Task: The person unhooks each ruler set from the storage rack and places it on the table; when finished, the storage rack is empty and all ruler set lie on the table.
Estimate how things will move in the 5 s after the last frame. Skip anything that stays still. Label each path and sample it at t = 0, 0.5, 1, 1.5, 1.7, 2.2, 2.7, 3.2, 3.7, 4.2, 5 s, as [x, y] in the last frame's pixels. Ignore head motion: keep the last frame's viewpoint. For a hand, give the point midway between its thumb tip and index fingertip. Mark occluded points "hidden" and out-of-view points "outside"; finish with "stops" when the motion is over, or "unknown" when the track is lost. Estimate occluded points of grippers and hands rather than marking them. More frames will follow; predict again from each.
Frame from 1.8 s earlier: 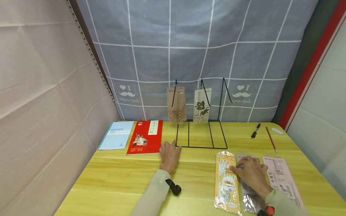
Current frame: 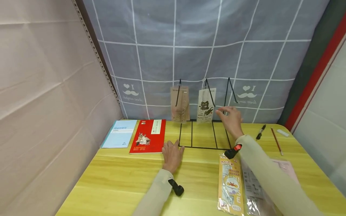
white ruler set with black cats: [206, 106] [206, 106] [206, 106] [206, 107] [206, 108] [207, 111] [207, 115] [208, 119] [209, 124] [211, 129] [212, 143]
right hand: [218, 111] [215, 102] [213, 102] [214, 103] [214, 103] [215, 105] [216, 108] [217, 113] [218, 117] [220, 121] [222, 135]

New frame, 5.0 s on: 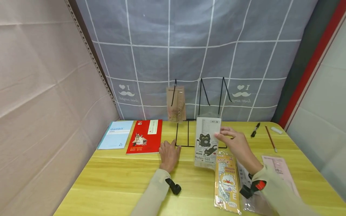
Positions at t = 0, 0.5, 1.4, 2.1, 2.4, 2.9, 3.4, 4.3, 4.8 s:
white ruler set with black cats: [208, 142] [206, 161] [199, 174] [198, 180] stops
right hand: [217, 134] [216, 151] [208, 163] [207, 169] [207, 171] [208, 171] [212, 161] [222, 141] [222, 142]

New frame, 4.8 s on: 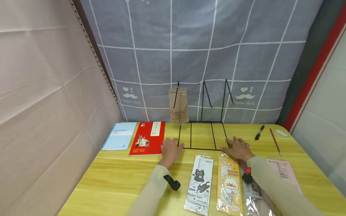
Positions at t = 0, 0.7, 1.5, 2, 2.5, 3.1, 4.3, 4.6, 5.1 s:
pale mauve ruler set in clear sleeve: [178, 107] [178, 107] [180, 107] [180, 108] [179, 110] [179, 112] [178, 124] [178, 127] [178, 130]
left hand: [181, 143] [169, 104] [173, 103] [173, 104] [173, 107] [173, 110] [170, 119] [170, 122] [171, 126]

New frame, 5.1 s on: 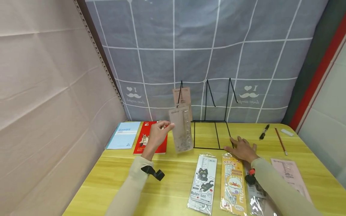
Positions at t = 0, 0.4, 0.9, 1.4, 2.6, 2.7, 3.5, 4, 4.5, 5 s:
pale mauve ruler set in clear sleeve: [181, 129] [182, 131] [182, 137] [177, 150] [171, 179] [170, 180] [171, 187] stops
left hand: [174, 125] [175, 127] [174, 131] [169, 145] [163, 166] [164, 168] [167, 176] [166, 175] [164, 168] [168, 135]

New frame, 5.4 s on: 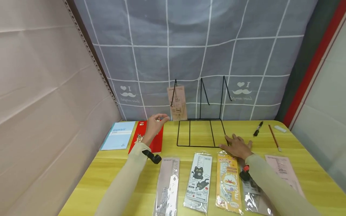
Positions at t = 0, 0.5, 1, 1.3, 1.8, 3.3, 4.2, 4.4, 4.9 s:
pink 20 cm ruler set: [177, 103] [177, 104] [177, 104] [177, 103] [177, 104] [176, 114] [176, 123] [176, 125] [175, 130]
left hand: [168, 117] [168, 109] [170, 104] [171, 102] [171, 103] [169, 112] [168, 121] [168, 123] [167, 127]

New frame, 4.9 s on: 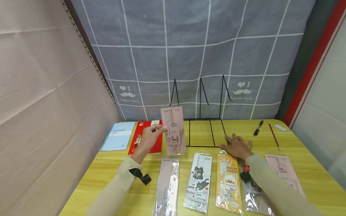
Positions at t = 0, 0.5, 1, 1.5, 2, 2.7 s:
pink 20 cm ruler set: [174, 130] [173, 134] [167, 149] [147, 168] [138, 183] [141, 189]
left hand: [166, 127] [165, 131] [157, 146] [138, 162] [130, 174] [135, 182]

